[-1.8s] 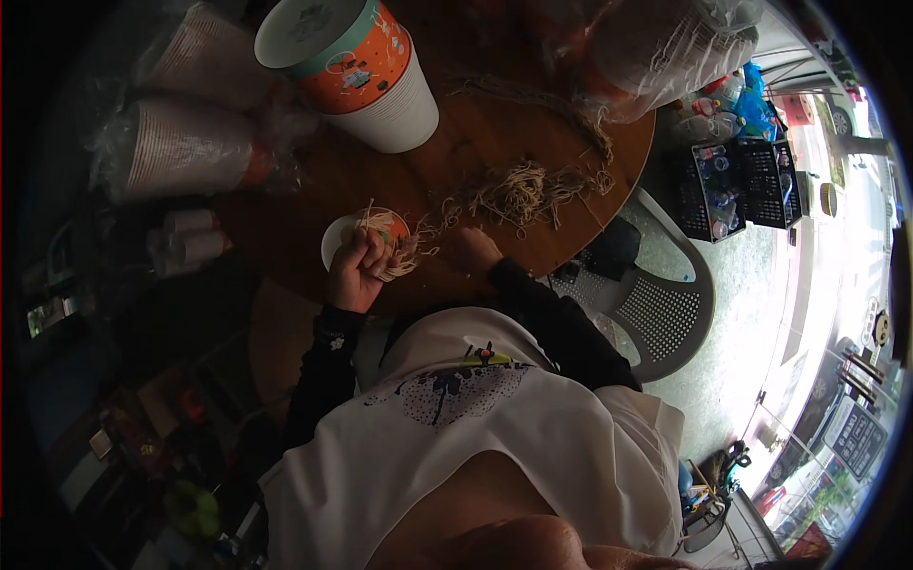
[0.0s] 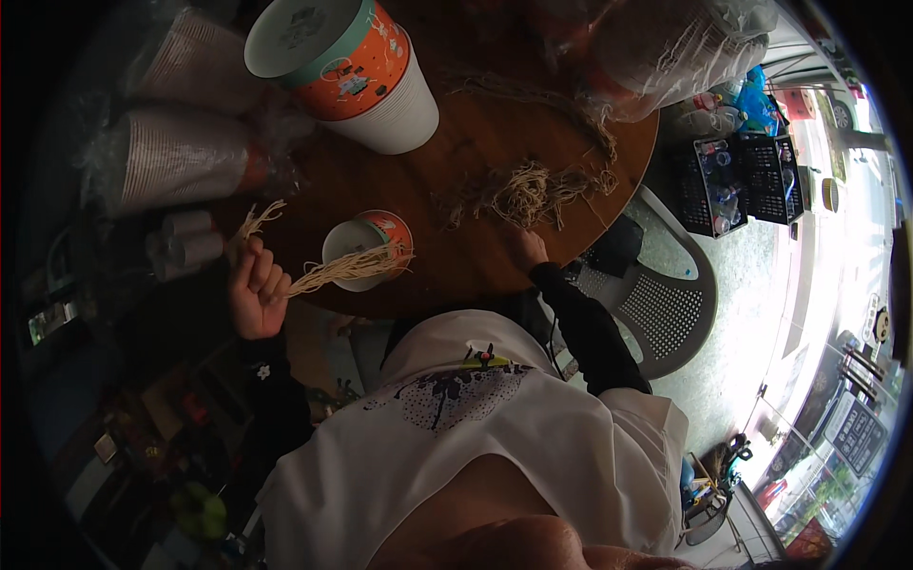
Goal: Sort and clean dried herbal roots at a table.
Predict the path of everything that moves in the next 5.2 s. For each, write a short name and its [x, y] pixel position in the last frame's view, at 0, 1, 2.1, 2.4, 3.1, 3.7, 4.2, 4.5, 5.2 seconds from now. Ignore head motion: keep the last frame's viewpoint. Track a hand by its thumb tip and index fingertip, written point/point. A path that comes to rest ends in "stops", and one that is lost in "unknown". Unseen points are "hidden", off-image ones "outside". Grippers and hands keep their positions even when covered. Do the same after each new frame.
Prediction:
bundle of straightened dried roots: [317, 274] [357, 284] [391, 210] [372, 215] [331, 214] [431, 242] [423, 267] [413, 241] [375, 248]
left hand: [249, 246]/[260, 249] [313, 245]/[329, 246] [370, 157]/[392, 154] [340, 172]/[357, 159] [281, 197]/[277, 173] [415, 215]/[420, 209] [408, 250]/[423, 246] [400, 214]/[422, 212] [354, 211]/[361, 192]
right hand: [506, 236]/[504, 231] [499, 178]/[497, 174] [480, 268]/[473, 252] [495, 264]/[488, 252] [566, 212]/[561, 213] [538, 158]/[524, 137] [469, 192]/[454, 176] [454, 283]/[440, 271] [480, 267]/[472, 257]

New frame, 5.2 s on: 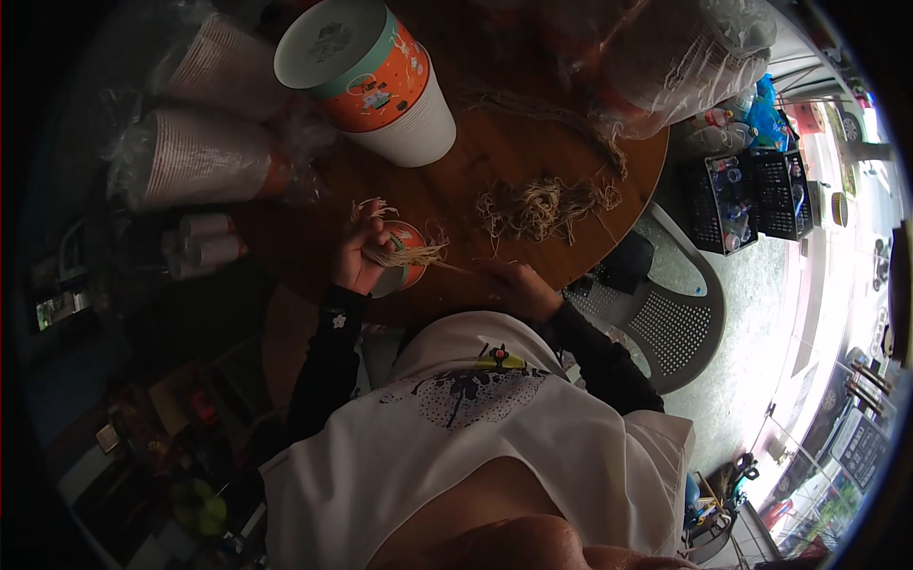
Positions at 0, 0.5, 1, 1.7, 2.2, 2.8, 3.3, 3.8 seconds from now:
bundle of straightened dried roots: [392, 255] [413, 245] [395, 251] [438, 264] [357, 252] [349, 246] [382, 225] [458, 263]
left hand: [374, 219]/[380, 201] [397, 229]/[409, 218] [364, 216]/[369, 202] [428, 228]/[441, 227] [306, 225]/[317, 220] [329, 265]/[329, 263] [373, 211]/[387, 225] [452, 205]/[466, 210]
right hand: [492, 279]/[485, 268] [528, 207]/[521, 208] [512, 234]/[506, 231] [448, 247]/[447, 240] [512, 272]/[509, 269] [488, 202]/[496, 203] [507, 164]/[497, 163] [465, 253]/[443, 236]

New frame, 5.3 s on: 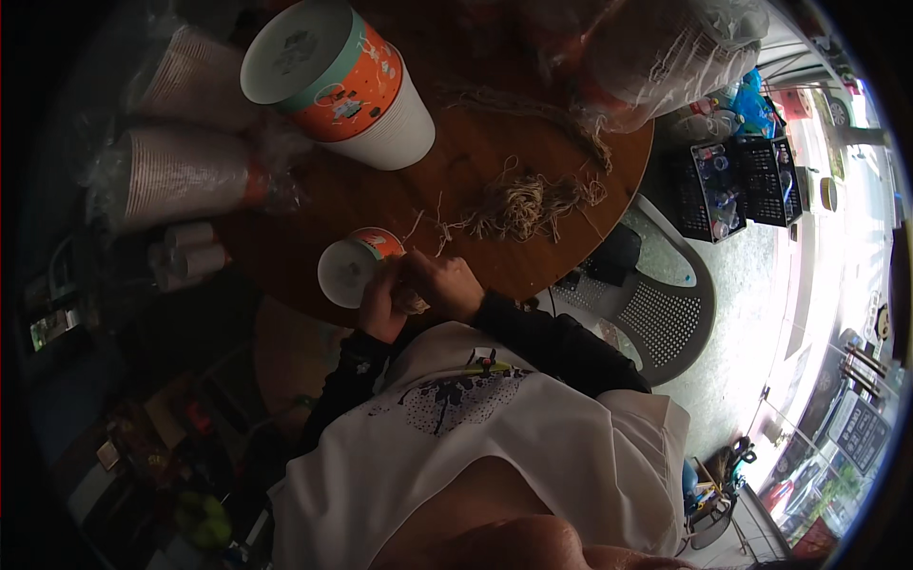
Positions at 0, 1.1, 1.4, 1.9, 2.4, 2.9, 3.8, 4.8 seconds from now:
bundle of straightened dried roots: [411, 296] [349, 270] [363, 258] [402, 291] [349, 282] [281, 255] [424, 248] [365, 257]
left hand: [393, 258]/[406, 265] [317, 250]/[333, 245] [342, 263]/[360, 256] [393, 272]/[405, 280] [308, 256]/[323, 262] [226, 251]/[234, 248] [414, 225]/[428, 230] [348, 224]/[356, 222]
right hand: [413, 274]/[418, 265] [480, 275]/[475, 264] [418, 303]/[415, 288] [413, 250]/[412, 244] [490, 236]/[479, 222] [528, 190]/[516, 184] [490, 241]/[482, 231] [516, 201]/[507, 186]

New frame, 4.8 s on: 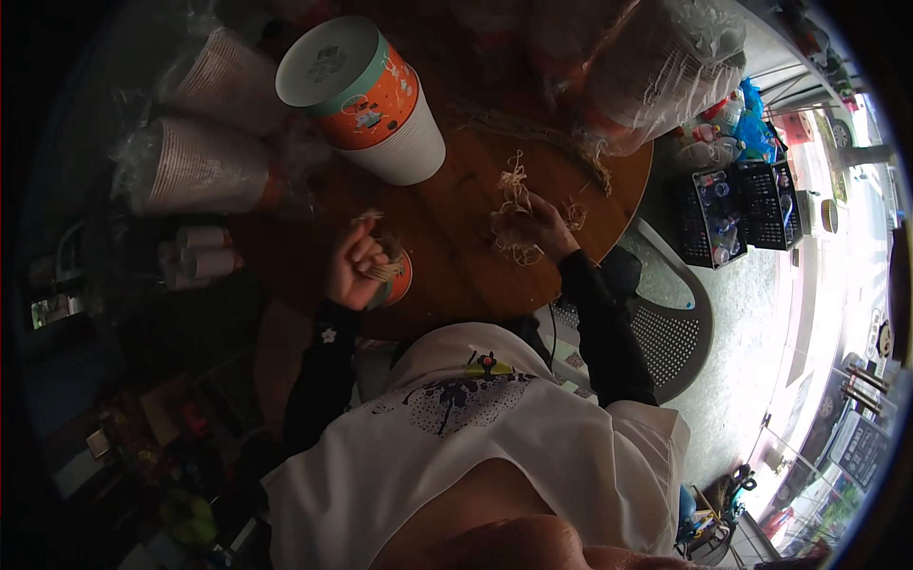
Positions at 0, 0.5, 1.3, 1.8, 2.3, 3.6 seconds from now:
bundle of straightened dried roots: [374, 256] [458, 247] [346, 225] [375, 228] [425, 252] [359, 236]
tangled pile of dried roots: [522, 225] [517, 230] [543, 229] [555, 220] stops
left hand: [360, 225]/[368, 223] [461, 216]/[474, 218] [278, 208]/[282, 189] [374, 210]/[397, 187] [407, 200]/[422, 189] [303, 201]/[314, 186]
right hand: [518, 215]/[509, 201] [497, 267]/[488, 260] [545, 222]/[546, 210] [478, 208]/[470, 203] [437, 285]/[431, 268] [499, 238]/[493, 241]

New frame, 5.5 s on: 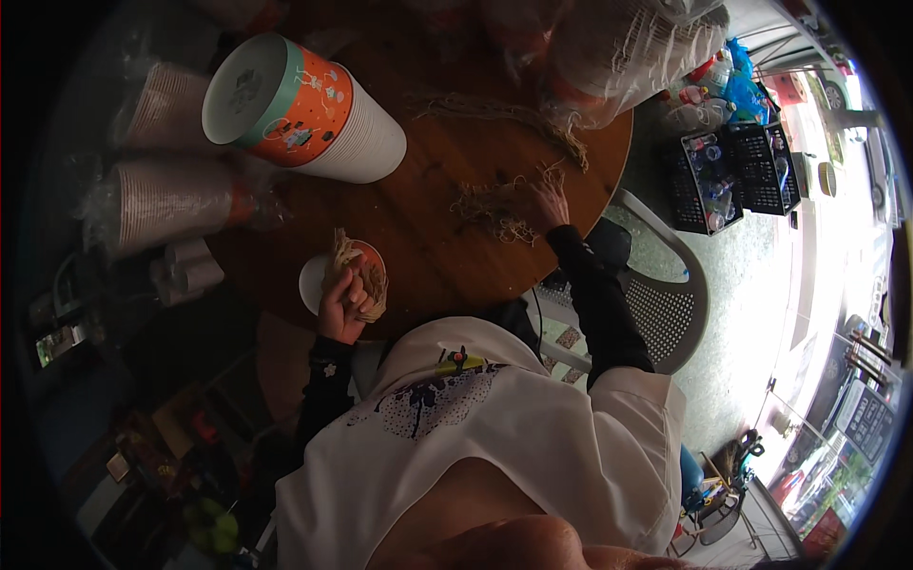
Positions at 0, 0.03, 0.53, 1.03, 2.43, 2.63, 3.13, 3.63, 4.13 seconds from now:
bundle of straightened dried roots: [359, 281] [359, 280] [389, 287] [386, 297] [397, 293] stops
tangled pile of dried roots: [508, 208] [508, 207] [479, 260] [475, 255] [474, 206] [470, 205] [446, 194] [488, 204] [518, 204]
left hand: [347, 268]/[363, 256] [349, 268]/[365, 256] [365, 265]/[382, 257] [370, 275]/[386, 268] [381, 273]/[397, 269] [376, 281]/[392, 276] [381, 281]/[395, 278] stops
right hand: [527, 201]/[525, 189] [521, 210]/[519, 197] [486, 273]/[483, 265] [451, 274]/[462, 260] [505, 189]/[508, 190] [481, 172]/[489, 170] [413, 222]/[412, 208] [525, 225]/[526, 211] [468, 200]/[470, 191]

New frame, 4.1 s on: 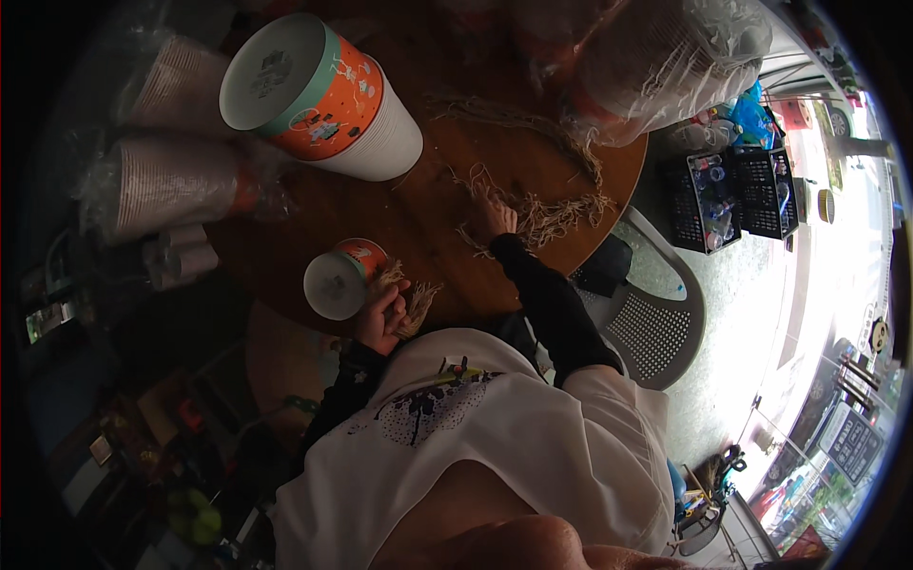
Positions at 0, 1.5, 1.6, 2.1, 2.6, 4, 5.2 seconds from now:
bundle of straightened dried roots: [408, 299] [407, 302] [407, 303] [408, 307] [436, 245] [430, 239] [362, 239]
tangled pile of dried roots: [528, 215] [525, 219] [525, 219] [512, 185] [528, 243] [497, 240] [493, 208]
left hand: [393, 286]/[409, 283] [393, 290]/[406, 286] [393, 289]/[407, 286] [395, 271]/[411, 270] [464, 226]/[474, 216] [436, 204]/[448, 214] [312, 201]/[337, 206]
right hand: [480, 207]/[482, 198] [481, 189]/[477, 174] [484, 184]/[485, 171] [576, 158]/[565, 152] [510, 188]/[500, 169] [500, 200]/[494, 199] [525, 196]/[529, 189]

